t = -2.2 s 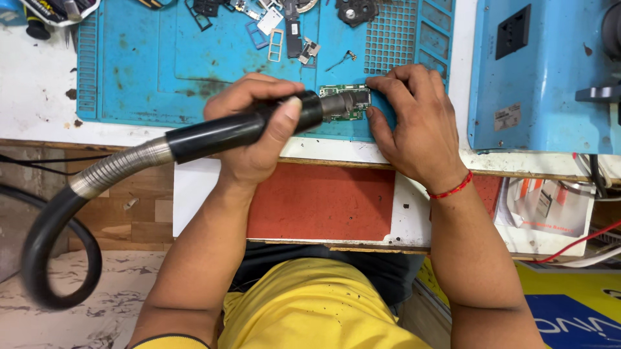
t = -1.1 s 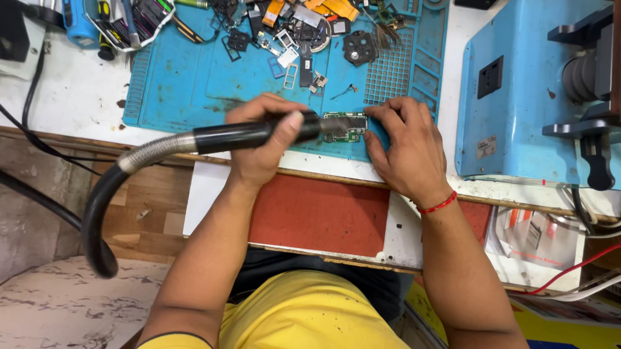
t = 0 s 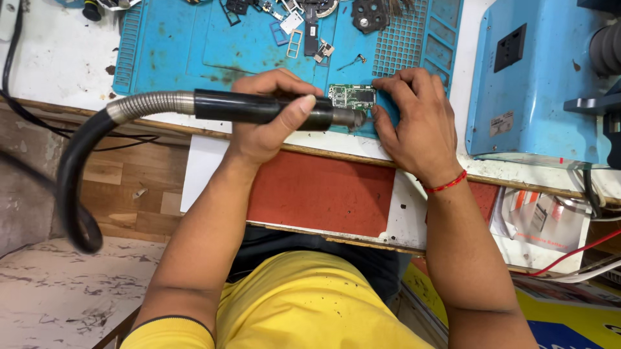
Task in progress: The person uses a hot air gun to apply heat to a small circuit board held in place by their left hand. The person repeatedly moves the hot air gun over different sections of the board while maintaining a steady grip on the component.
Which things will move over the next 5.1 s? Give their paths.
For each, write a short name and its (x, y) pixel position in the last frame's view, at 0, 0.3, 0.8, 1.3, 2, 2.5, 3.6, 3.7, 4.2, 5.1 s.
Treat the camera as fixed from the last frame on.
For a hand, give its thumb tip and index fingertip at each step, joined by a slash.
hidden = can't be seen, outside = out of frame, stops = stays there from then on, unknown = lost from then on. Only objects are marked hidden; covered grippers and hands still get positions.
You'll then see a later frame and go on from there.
black hot air gun with hose: (260, 110) (260, 103) (254, 103) (263, 112) (259, 112) (252, 107) (254, 112) (247, 107) (251, 107) (263, 109)
left hand: (306, 93)/(308, 90) (305, 87)/(303, 81) (305, 90)/(303, 84) (309, 94)/(305, 85) (304, 91)/(302, 82) (297, 87)/(296, 80) (296, 91)/(295, 81) (299, 92)/(299, 83) stops

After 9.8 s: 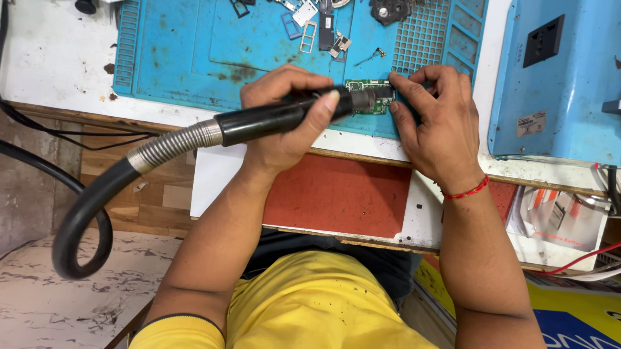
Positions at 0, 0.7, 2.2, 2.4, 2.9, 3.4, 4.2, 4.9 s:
black hot air gun with hose: (281, 116) (255, 109) (264, 120) (259, 116) (267, 117) (266, 116) (269, 112) (272, 119)
left hand: (329, 95)/(322, 84) (308, 87)/(303, 80) (309, 98)/(305, 87) (311, 99)/(307, 86) (313, 92)/(309, 81) (314, 87)/(308, 76) (324, 99)/(319, 83) (321, 95)/(312, 80)

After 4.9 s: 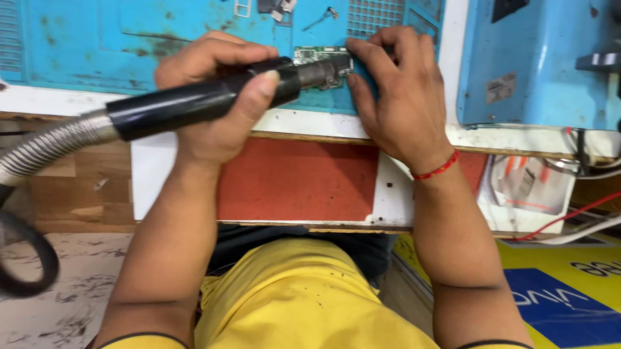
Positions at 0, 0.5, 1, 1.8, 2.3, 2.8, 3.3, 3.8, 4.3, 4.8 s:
black hot air gun with hose: (206, 102) (199, 96) (202, 103) (200, 92) (208, 100) (202, 84) (215, 88) (225, 98) (206, 86) (201, 74)
left hand: (262, 68)/(251, 50) (250, 58)/(244, 43) (260, 81)/(250, 58) (258, 64)/(253, 56) (262, 64)/(255, 51) (264, 60)/(257, 48) (270, 64)/(263, 52) (268, 64)/(262, 51) (261, 56)/(257, 46) (260, 54)/(258, 41)

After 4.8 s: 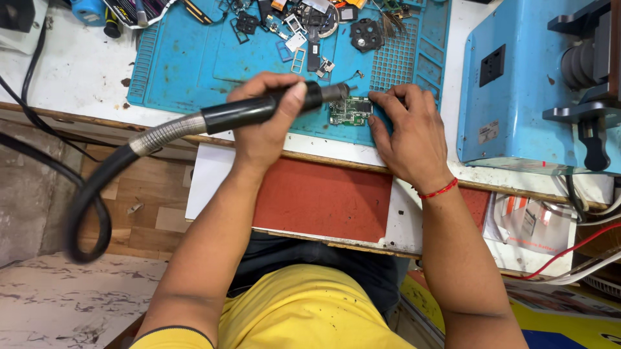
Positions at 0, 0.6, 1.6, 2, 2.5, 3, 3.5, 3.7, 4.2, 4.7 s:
black hot air gun with hose: (262, 108) (279, 121) (278, 128) (265, 113) (266, 116) (274, 118) (269, 118) stops
left hand: (307, 97)/(305, 89) (315, 110)/(312, 101) (313, 109)/(308, 102) (305, 99)/(302, 93) (310, 100)/(305, 94) stops

